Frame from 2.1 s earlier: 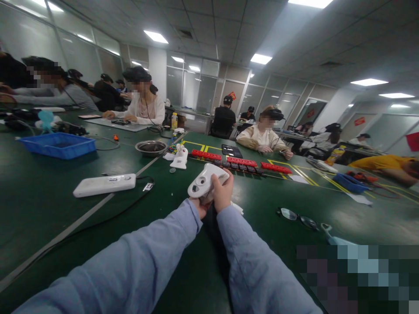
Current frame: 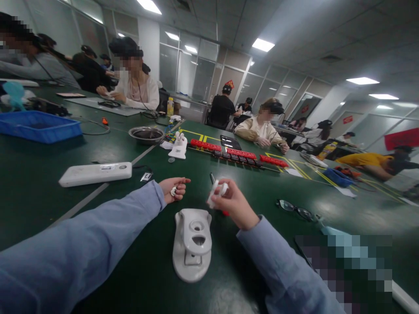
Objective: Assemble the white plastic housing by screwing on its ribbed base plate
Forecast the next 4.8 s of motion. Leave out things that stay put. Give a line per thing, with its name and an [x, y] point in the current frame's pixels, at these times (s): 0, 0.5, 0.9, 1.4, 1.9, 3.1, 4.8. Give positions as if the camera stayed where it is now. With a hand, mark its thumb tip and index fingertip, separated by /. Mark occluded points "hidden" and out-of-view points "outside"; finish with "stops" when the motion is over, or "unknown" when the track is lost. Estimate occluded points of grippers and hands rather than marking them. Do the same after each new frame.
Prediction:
white plastic clamp housing with ribbed base: [192, 243] [192, 243] [192, 243] [192, 243] [192, 243] [200, 227] [199, 227]
small white forked bracket: [217, 193] [202, 220] [199, 218] [199, 220] [201, 220] [203, 191] hidden
round metal washer: [174, 191] [174, 191] [174, 192] [177, 190] [181, 188] [225, 197] hidden
left hand: [185, 179]/[189, 179] [186, 180]/[189, 180] [188, 180]/[191, 183] [197, 188]/[199, 191] [187, 170]/[194, 173] [201, 205]/[198, 211] [202, 210]/[189, 222]
right hand: [214, 195]/[218, 185] [194, 228]/[193, 212] [204, 192]/[187, 209] [192, 203]/[193, 227] [198, 192]/[196, 191] [227, 185]/[228, 193] [205, 211]/[207, 199]

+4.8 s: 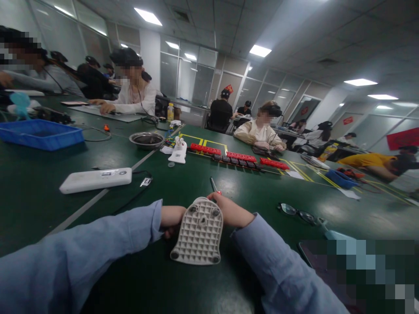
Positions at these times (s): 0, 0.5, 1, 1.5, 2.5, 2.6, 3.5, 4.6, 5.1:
red and black screwdriver: [215, 188] [218, 193] [226, 196] [225, 196] stops
left hand: [202, 215]/[188, 227] [184, 200]/[187, 190] [183, 193]/[190, 188] [187, 195]/[189, 187] [185, 202]/[187, 185] [183, 204]/[189, 187] [187, 203]/[189, 186] [183, 192]/[185, 189] [186, 197]/[188, 189]
right hand: [204, 216]/[207, 204] [217, 203]/[219, 197] [228, 189]/[224, 183] [226, 190]/[222, 184] [224, 190]/[220, 185] stops

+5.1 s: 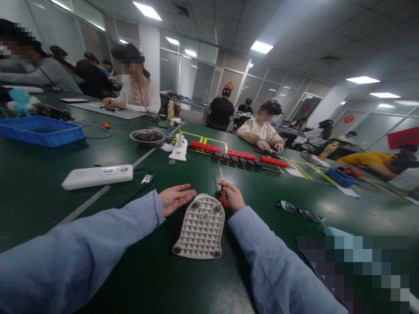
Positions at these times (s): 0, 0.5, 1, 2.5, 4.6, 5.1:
white plastic clamp housing with ribbed base: [200, 227] [200, 227] [200, 227] [200, 227] [200, 227] [198, 215]
red and black screwdriver: [223, 195] [223, 196] [223, 196] outside [323, 176] [310, 185]
small dark screw: hidden hidden hidden [222, 202] [219, 188] [217, 192]
left hand: [187, 194]/[188, 186] [185, 188]/[187, 188] [188, 189]/[192, 189] [215, 199]/[224, 173] [201, 216]/[199, 230] [195, 195]/[212, 209]
right hand: [224, 188]/[219, 184] [224, 188]/[219, 184] [224, 188]/[219, 184] outside/[415, 199] [331, 163]/[319, 164] [318, 177]/[312, 175]

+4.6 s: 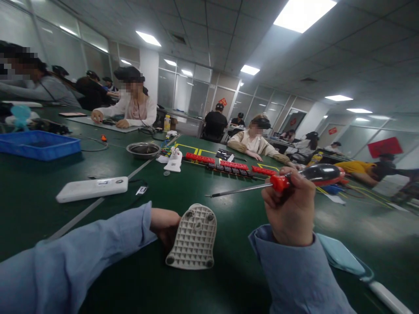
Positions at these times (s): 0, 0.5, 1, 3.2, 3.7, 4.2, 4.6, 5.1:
white plastic clamp housing with ribbed base: [193, 237] [191, 223] [190, 227] [189, 228] [188, 227] [190, 227] [193, 249] [192, 243]
small white forked bracket: hidden hidden hidden [183, 202] [183, 202] [185, 201] [196, 211] [197, 215]
red and black screwdriver: [288, 182] [266, 187] [232, 213] hidden hidden [224, 189] [205, 206] [208, 200]
small dark screw: [208, 195] [206, 200] [189, 206] hidden hidden hidden hidden hidden
left hand: [194, 224]/[192, 239] [188, 204]/[204, 217] [186, 204]/[204, 217] [187, 215]/[201, 219] [182, 212]/[194, 215] [183, 212]/[196, 216] [190, 237]/[202, 218] [184, 237]/[201, 215]
right hand: [291, 172]/[285, 173] [282, 183]/[279, 182] [239, 217]/[242, 206] unknown

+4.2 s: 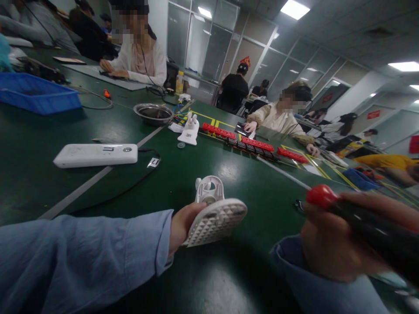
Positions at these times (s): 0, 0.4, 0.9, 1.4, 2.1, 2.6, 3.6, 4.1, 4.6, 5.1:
white plastic clamp housing with ribbed base: [213, 217] [219, 246] [213, 233] [212, 232] [212, 226] [221, 218] [242, 178] [219, 223] [205, 227] [206, 229]
small white forked bracket: [207, 185] [221, 199] [220, 202] [229, 211] [247, 187] [260, 199] [260, 199] [260, 199] [260, 199] [256, 193]
red and black screwdriver: [334, 205] [247, 203] [274, 213] stops
round metal washer: [209, 201] hidden hidden hidden hidden hidden [214, 202] [195, 182] [185, 180] hidden
left hand: [207, 201]/[220, 205] [217, 235]/[230, 209] [204, 225]/[225, 203] [203, 225]/[220, 212] [202, 225]/[213, 179] [219, 212]/[214, 153] [208, 185]/[220, 188] [202, 175]/[200, 171] [192, 162]/[194, 163] [205, 173]/[206, 175]
right hand: [304, 206]/[329, 191] [232, 196]/[228, 184] [244, 184]/[236, 173] [231, 174]/[223, 204] [250, 177]/[251, 182] unknown

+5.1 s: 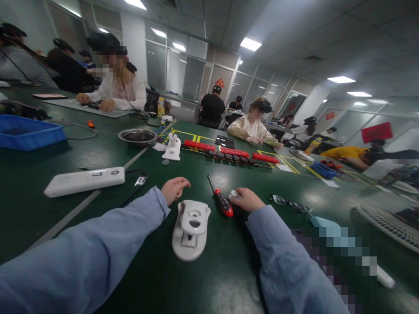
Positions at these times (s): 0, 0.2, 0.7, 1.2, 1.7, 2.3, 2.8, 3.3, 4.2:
white plastic clamp housing with ribbed base: [191, 229] [191, 229] [193, 237] [192, 238] [192, 239] [194, 237] [197, 236] stops
small white forked bracket: [234, 194] [237, 187] [203, 199] [204, 202] [198, 205] [197, 212] [200, 209] [201, 211] [204, 216]
round metal washer: hidden hidden hidden hidden hidden hidden hidden [183, 218] [213, 193]
left hand: [186, 183]/[187, 184] [189, 203]/[194, 193] [188, 231]/[196, 212] [187, 227]/[196, 211] [186, 229]/[189, 214] [188, 229]/[192, 212] [164, 183]/[187, 187] [176, 168]/[208, 179] [179, 181]/[185, 189]
right hand: [232, 198]/[235, 193] [232, 185]/[235, 187] [201, 190]/[203, 189] [199, 200]/[201, 192] [190, 213]/[192, 198] [204, 187]/[189, 200] [202, 187]/[194, 206] [187, 222]/[186, 204] [214, 198]/[215, 198]

